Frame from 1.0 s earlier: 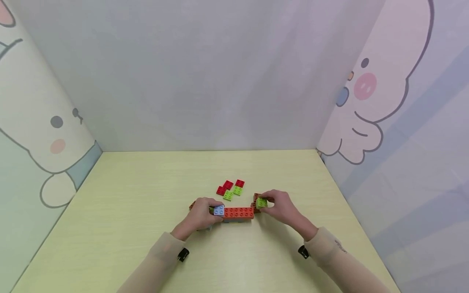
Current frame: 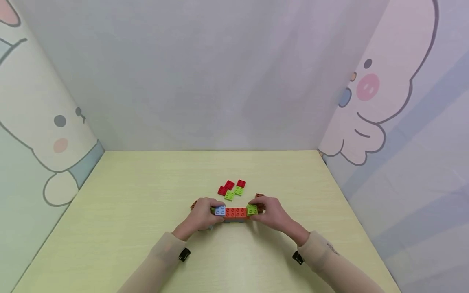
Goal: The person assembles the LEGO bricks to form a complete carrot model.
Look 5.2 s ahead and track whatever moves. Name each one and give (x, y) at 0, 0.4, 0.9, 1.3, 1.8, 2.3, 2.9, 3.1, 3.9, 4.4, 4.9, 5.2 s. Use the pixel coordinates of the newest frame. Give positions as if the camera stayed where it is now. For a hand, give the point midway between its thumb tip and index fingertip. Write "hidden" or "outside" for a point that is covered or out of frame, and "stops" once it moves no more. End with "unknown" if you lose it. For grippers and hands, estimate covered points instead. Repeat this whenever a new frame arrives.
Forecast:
left hand: (224, 215) (224, 215) (225, 215) (225, 215) (225, 215) (224, 215) (224, 215) (224, 215) (206, 198) (196, 206) (195, 211) (193, 211)

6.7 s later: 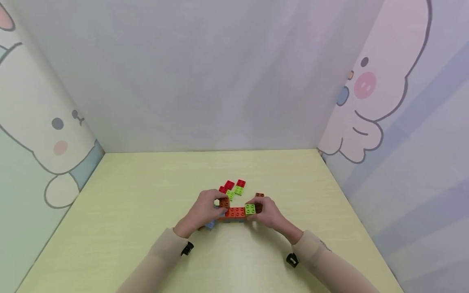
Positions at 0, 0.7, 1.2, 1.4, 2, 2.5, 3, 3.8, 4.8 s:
brown square brick: (224, 203) (229, 208) stops
left hand: (227, 206) (233, 212) stops
right hand: (246, 214) (245, 215) (246, 215) (246, 215) (246, 214) (246, 214) (246, 214) (258, 211) (257, 213)

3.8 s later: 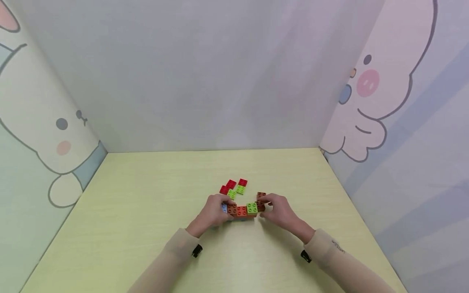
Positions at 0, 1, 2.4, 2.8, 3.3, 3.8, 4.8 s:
brown square brick: (261, 207) (261, 209) (242, 203) (242, 207) stops
left hand: (235, 214) (236, 215) (235, 215) (235, 214) (231, 215) (226, 215) (226, 215)
right hand: (260, 210) (259, 212) (240, 206) (240, 211) stops

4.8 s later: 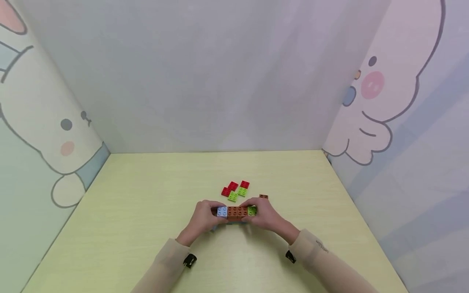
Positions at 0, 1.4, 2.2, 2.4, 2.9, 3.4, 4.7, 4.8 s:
brown square brick: hidden (201, 228) (200, 221) (197, 219) (206, 209) (220, 207) (227, 210) (227, 209)
left hand: (227, 217) (205, 217) (202, 226) (198, 222) (208, 211) (223, 210) (231, 213) (231, 213)

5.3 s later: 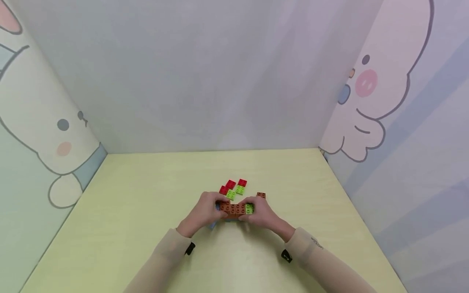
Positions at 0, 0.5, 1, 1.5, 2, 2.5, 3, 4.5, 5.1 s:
right hand: (238, 215) (237, 215) (240, 216) (244, 216) (249, 216) (250, 215) (248, 215) (257, 205) (254, 210)

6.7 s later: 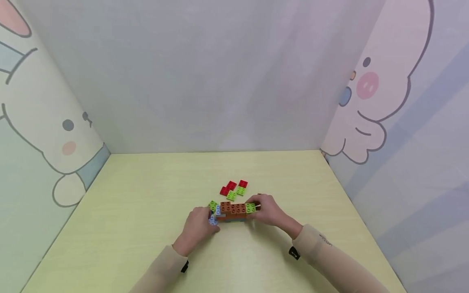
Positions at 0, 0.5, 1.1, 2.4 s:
light blue square brick: (213, 221) (210, 223) (218, 197) (236, 206)
left hand: (214, 227) (209, 229) (222, 202) (239, 212)

